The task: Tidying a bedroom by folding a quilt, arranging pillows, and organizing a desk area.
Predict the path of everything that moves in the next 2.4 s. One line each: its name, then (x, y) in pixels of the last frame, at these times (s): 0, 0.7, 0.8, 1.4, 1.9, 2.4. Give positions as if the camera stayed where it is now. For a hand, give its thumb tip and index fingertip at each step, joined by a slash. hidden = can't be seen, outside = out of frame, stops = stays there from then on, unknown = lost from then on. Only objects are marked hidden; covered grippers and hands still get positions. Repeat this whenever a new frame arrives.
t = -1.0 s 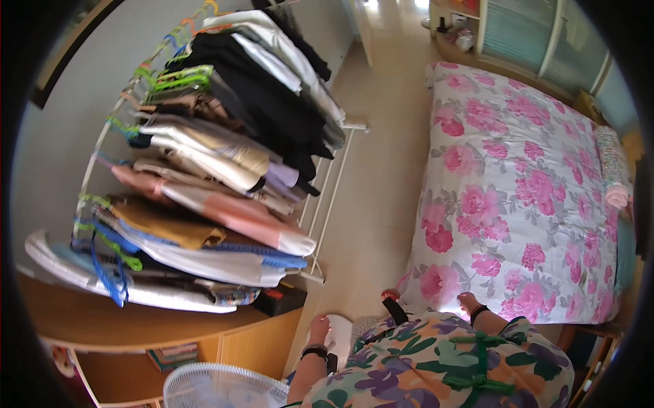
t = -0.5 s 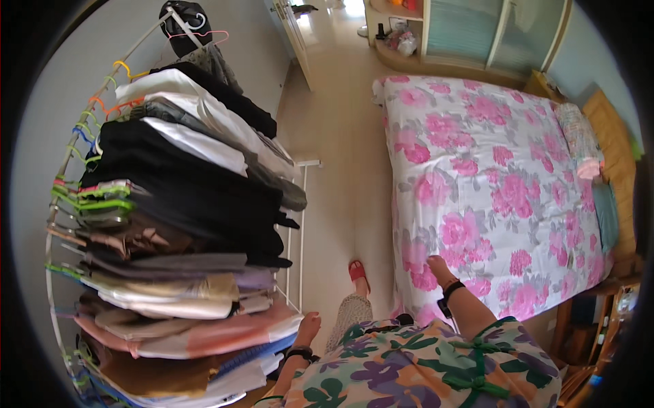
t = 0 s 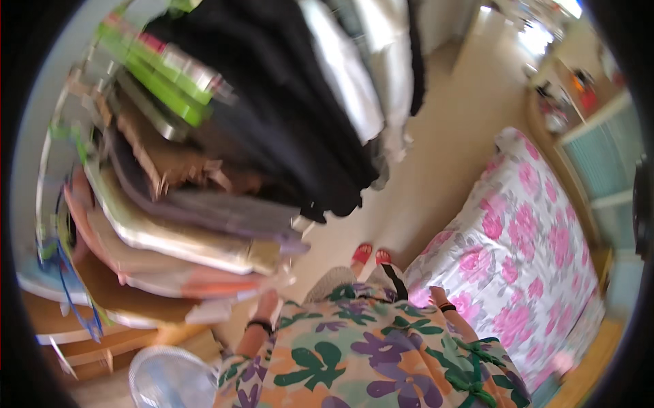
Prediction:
left hand: (275, 292)/(276, 292) (321, 358)/(311, 355) (316, 364)/(303, 363) (284, 372)/(282, 368) (298, 313)/(296, 308) (388, 227)/(387, 219)
right hand: (425, 291)/(426, 289) (429, 220)/(430, 225) (416, 224)/(417, 228) (379, 298)/(381, 296) (430, 300)/(427, 302) (449, 291)/(446, 292)

